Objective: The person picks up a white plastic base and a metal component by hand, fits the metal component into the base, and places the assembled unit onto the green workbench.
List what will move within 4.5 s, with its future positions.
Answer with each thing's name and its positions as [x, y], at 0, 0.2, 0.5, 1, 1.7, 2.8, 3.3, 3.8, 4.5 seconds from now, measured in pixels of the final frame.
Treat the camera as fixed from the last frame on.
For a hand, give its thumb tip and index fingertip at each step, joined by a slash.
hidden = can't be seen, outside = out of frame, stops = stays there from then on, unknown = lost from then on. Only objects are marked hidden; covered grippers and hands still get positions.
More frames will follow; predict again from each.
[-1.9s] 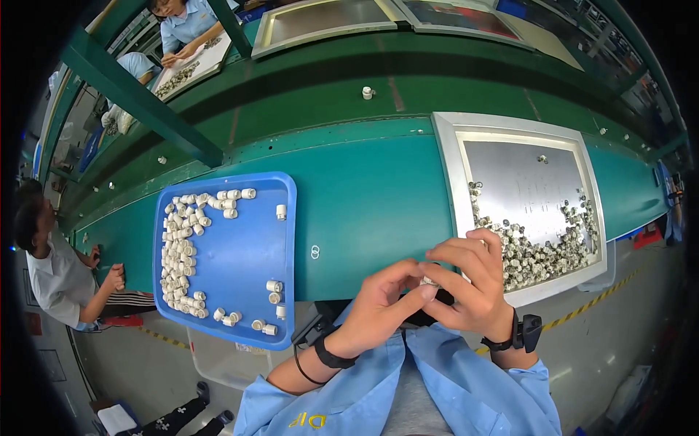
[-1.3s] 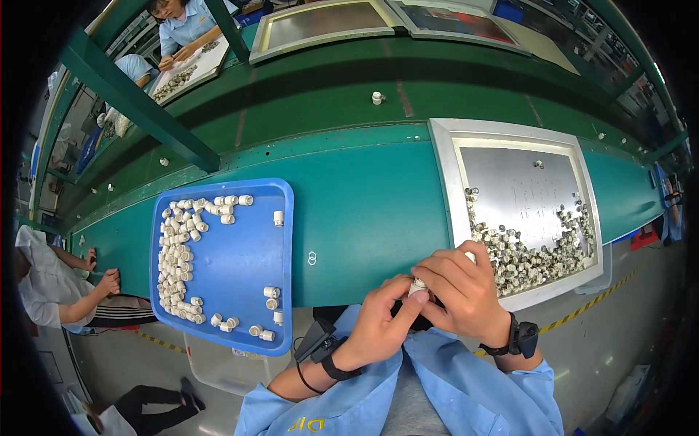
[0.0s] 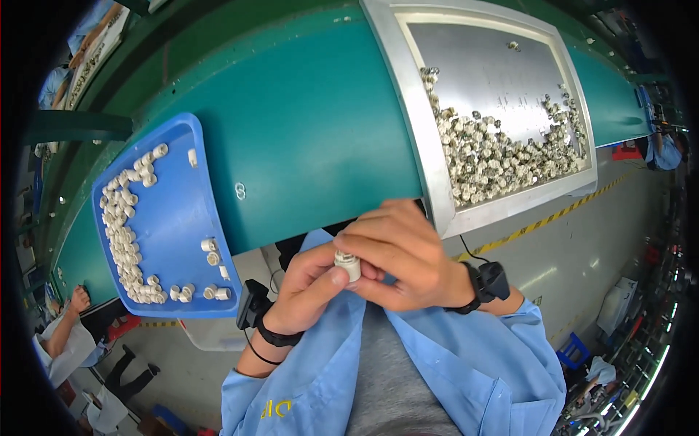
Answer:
white plastic base with metal insert: [347, 266] [344, 263] [338, 235] [339, 227] [341, 235] [424, 336] [554, 14] [565, 13] [565, 13]
left hand: [331, 270]/[365, 269] [340, 262]/[359, 266] [338, 237]/[353, 240] [334, 225]/[351, 227] [338, 237]/[354, 240] [368, 339]/[395, 332] [291, 282]/[315, 270] [141, 288]/[141, 277] [115, 294]/[103, 292]
right hand: [348, 273]/[342, 243] [346, 270]/[342, 246] [345, 245]/[341, 226] [346, 236]/[341, 218] [349, 251]/[341, 234] [442, 328]/[442, 314] [552, 7]/[554, 7] [548, 37]/[549, 27] [464, 196]/[461, 183]

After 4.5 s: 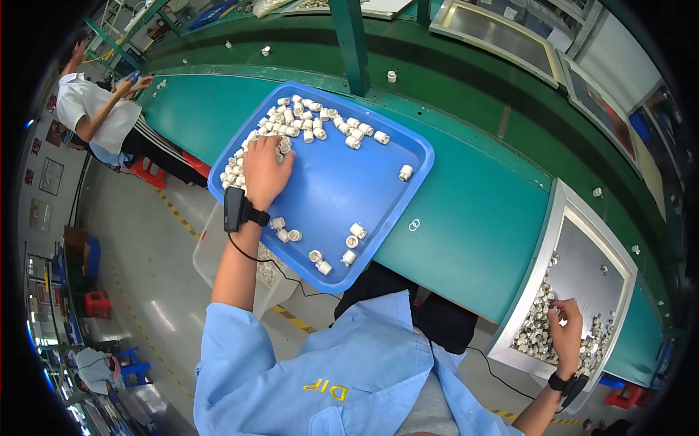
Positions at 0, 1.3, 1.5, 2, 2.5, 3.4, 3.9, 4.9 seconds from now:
white plastic base: [283, 146] [585, 287] [589, 297] [595, 292] [595, 289] [579, 292] [562, 286] [526, 299]
small metal component: [561, 316] [600, 303] [599, 309] [607, 297] [604, 293] [585, 294] [580, 293] hidden
left hand: [289, 155]/[281, 141] [588, 293]/[592, 291] [590, 302]/[594, 300] [596, 294]/[596, 291] [595, 288]/[597, 288] [578, 289]/[579, 290] [556, 289]/[569, 272] [524, 310]/[531, 302]
right hand: [554, 314]/[556, 307] [593, 298]/[605, 287] [592, 307]/[603, 298] [602, 303]/[610, 302] [600, 297]/[608, 295] [580, 298]/[590, 289] [578, 296]/[583, 286] [526, 312]/[534, 295]

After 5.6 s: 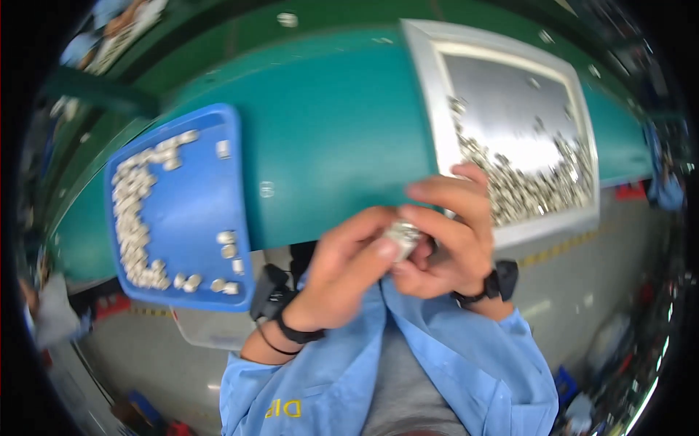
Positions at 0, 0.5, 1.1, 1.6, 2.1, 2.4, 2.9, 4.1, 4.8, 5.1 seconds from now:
white plastic base: [400, 242] [438, 231] [442, 250] [436, 249] [437, 247] [436, 241] [435, 242] [438, 227] [446, 246] [444, 251]
small metal component: [405, 230] [443, 219] [459, 235] [454, 235] [453, 234] [451, 231] [453, 230] [442, 220] [458, 238] [460, 244]
left hand: [390, 244]/[409, 224] [441, 242]/[440, 224] [447, 258]/[444, 238] [449, 262]/[443, 246] [447, 258]/[440, 234] [449, 251]/[441, 228] [447, 249]/[439, 225] [441, 235]/[446, 227] [448, 243]/[456, 247] [454, 262]/[452, 251]
right hand: [386, 255]/[399, 211] [435, 234]/[450, 200] [466, 241]/[459, 226] [464, 244]/[459, 228] [465, 241]/[455, 223] [461, 238]/[455, 222] [458, 240]/[457, 224] [432, 241]/[450, 201] [465, 247]/[462, 226] [464, 252]/[465, 237]

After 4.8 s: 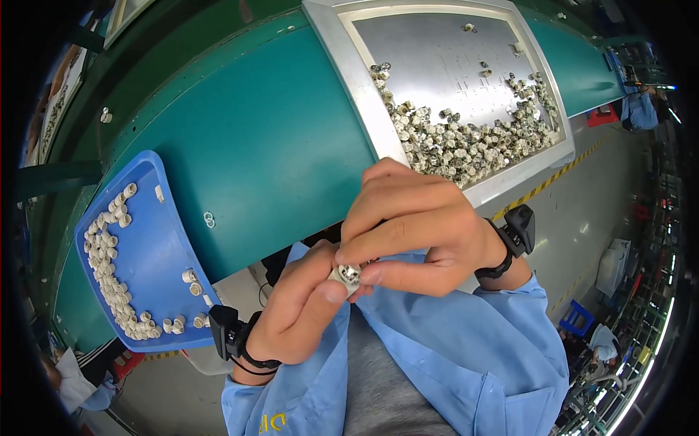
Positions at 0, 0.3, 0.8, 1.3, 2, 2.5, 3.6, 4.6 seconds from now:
white plastic base: [343, 280] [348, 281] [341, 282] [281, 334] [308, 251] [304, 271] [311, 259] [307, 238]
small metal component: [349, 272] [359, 276] [350, 276] [283, 324] [295, 288] [303, 264] [308, 253] [305, 233]
left hand: [337, 283]/[365, 270] [360, 296]/[362, 274] [354, 293]/[352, 273] [298, 336]/[308, 326] [303, 258]/[336, 248] [299, 282]/[333, 269] [302, 260]/[324, 262] [296, 237]/[316, 234]
right hand: [366, 276]/[347, 259] [370, 281]/[361, 267] [360, 280]/[350, 268] [287, 348]/[263, 331] [319, 254]/[306, 231] [315, 271]/[300, 247] [316, 270]/[308, 247] [310, 243]/[302, 222]

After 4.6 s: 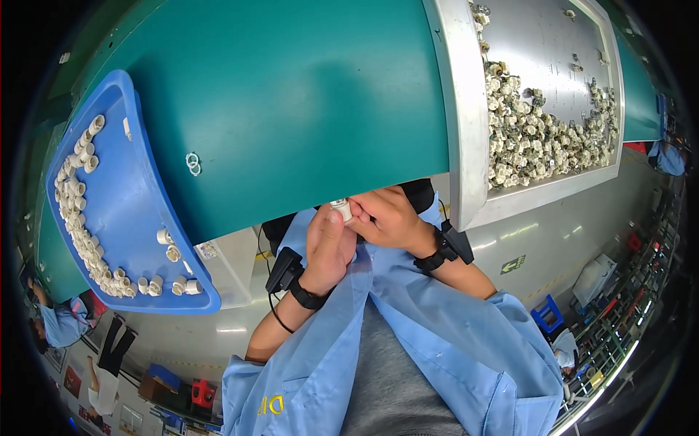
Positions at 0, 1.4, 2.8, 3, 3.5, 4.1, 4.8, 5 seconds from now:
white plastic base: [342, 211] [370, 299] hidden hidden hidden hidden hidden hidden
small metal component: [340, 203] [467, 430] hidden hidden hidden hidden hidden hidden
small metal component: [570, 13] [570, 13] [570, 13] [570, 13] [584, 7] [569, 31] [488, 136] [453, 176]
white plastic base with small circuit board: [604, 57] [604, 57] [604, 57] [604, 57] [604, 57] [612, 52] [472, 124] [452, 138]
left hand: [327, 210]/[357, 208] outside/[483, 408] [399, 326]/[444, 267] [566, 288]/[560, 256] [634, 278]/[621, 260] [627, 251]/[613, 249] unknown
right hand: [343, 216]/[338, 185] [433, 431]/outside unknown

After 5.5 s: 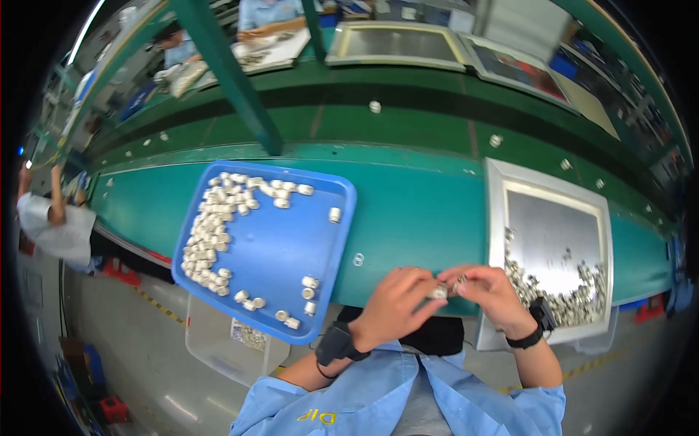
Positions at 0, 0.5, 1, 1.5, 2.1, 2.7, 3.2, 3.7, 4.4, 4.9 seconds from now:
small metal component: [460, 282] [467, 281] [467, 275] [495, 276] hidden hidden hidden hidden hidden hidden
white plastic base with small circuit board: [439, 292] [416, 297] [417, 289] [416, 270] [424, 285] [426, 307] [400, 326] [398, 320] [397, 320] [394, 328]
left hand: [432, 297]/[436, 278] [457, 283]/[459, 265] [467, 281]/[469, 263] [492, 264]/[494, 260] [485, 256]/[505, 265] [476, 283]/[486, 292] [423, 314]/[429, 322] [423, 302]/[429, 310] [427, 299]/[431, 308] [429, 296]/[431, 301]
right hand: [458, 286]/[448, 280] [484, 273]/[477, 266] [490, 269]/[485, 259] [525, 277]/[523, 272] [530, 264]/[534, 256] [476, 294]/[489, 279] [426, 321]/[428, 306] [425, 310]/[429, 295] [427, 308]/[428, 294] [426, 302]/[427, 291]

